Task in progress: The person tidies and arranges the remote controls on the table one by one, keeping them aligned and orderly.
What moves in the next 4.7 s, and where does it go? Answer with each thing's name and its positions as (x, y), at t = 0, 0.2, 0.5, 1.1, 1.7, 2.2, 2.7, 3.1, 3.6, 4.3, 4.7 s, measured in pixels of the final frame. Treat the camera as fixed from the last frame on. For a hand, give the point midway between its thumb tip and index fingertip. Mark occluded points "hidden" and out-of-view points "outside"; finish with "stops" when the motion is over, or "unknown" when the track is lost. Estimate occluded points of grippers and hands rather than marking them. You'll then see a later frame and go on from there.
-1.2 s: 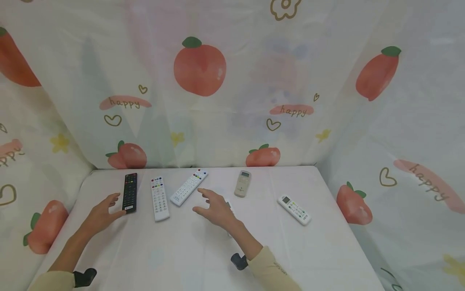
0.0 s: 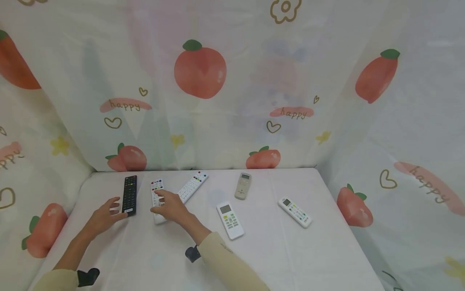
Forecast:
left hand: (133, 205) (133, 205) (134, 205) (135, 205) (133, 204) (135, 204) (135, 205) (136, 208) (136, 207) (138, 210) (137, 214)
right hand: (162, 200) (161, 199) (159, 203) (150, 209) (144, 210) (141, 208) (141, 207) (142, 209) (144, 208) (144, 211) (144, 214)

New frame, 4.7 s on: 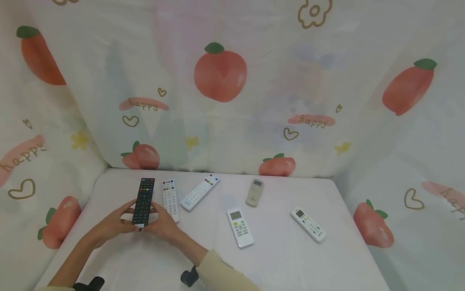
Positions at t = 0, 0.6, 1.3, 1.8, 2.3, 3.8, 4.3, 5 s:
black TV remote: (143, 202) (145, 211) (140, 228) (138, 238) (137, 244) (131, 249) stops
left hand: (148, 213) (148, 222) (143, 239) (140, 252) (138, 258) (131, 264) (131, 250) (160, 210)
right hand: (155, 214) (155, 223) (150, 240) (147, 253) unknown

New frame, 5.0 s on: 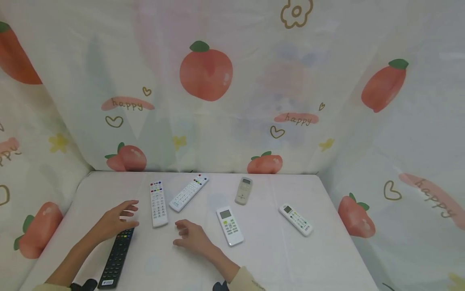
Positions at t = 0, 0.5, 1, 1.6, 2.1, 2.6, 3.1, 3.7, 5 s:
white TV remote with colored buttons: (158, 204) (158, 204) (158, 204) (158, 204) (158, 204) (159, 206) (156, 210) (155, 219) (158, 239)
left hand: (148, 212) (156, 200) (158, 195) (161, 193) (162, 191) (161, 193) (159, 197) (160, 201) (169, 219)
right hand: (183, 232) (182, 225) (179, 220) (175, 219) (174, 217) (173, 218) (171, 224) (172, 232) (169, 255)

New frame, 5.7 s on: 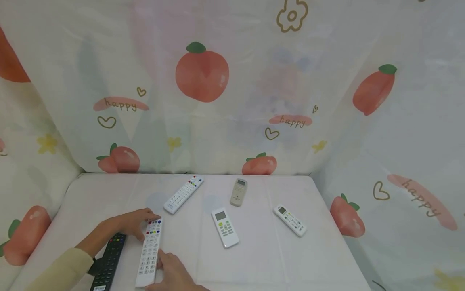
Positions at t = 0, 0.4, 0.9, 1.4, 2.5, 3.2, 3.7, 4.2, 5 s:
white TV remote with colored buttons: (150, 251) (148, 255) (145, 258) (143, 259) stops
left hand: (162, 229) (161, 232) (160, 236) (159, 236) (160, 227) (167, 212) (171, 209) (174, 206) (179, 203)
right hand: (161, 268) (159, 272) (157, 278) (156, 279) (156, 280) (169, 271) (179, 255) (197, 224) (199, 204)

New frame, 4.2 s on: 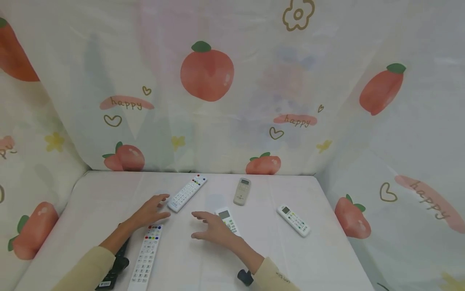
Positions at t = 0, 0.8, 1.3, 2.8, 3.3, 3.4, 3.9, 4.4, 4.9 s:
white TV remote with colored buttons: (187, 192) (187, 193) (188, 192) (189, 199) (191, 203) (192, 204) (194, 208) (196, 214) (196, 223)
left hand: (178, 205) (183, 202) (185, 200) (192, 207) (195, 211) (196, 212) (199, 217) (199, 224) (198, 233)
right hand: (201, 223) (203, 203) (198, 201) (200, 208) (204, 212) (205, 213) (208, 218) (210, 225) (210, 234)

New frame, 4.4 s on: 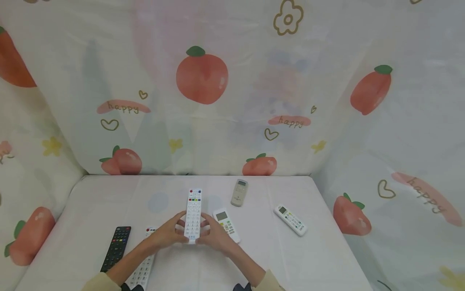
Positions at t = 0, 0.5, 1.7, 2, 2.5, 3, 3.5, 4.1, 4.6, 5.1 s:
white TV remote with colored buttons: (193, 215) (193, 223) (190, 248) (188, 253) (186, 258) stops
left hand: (197, 225) (195, 233) (193, 260) (191, 265) (188, 270) (189, 271) (188, 247) (211, 227) (219, 218) (224, 214)
right hand: (207, 226) (208, 234) (205, 261) (204, 265) (200, 270) (198, 273) (202, 271) (223, 251) (239, 242) (244, 238)

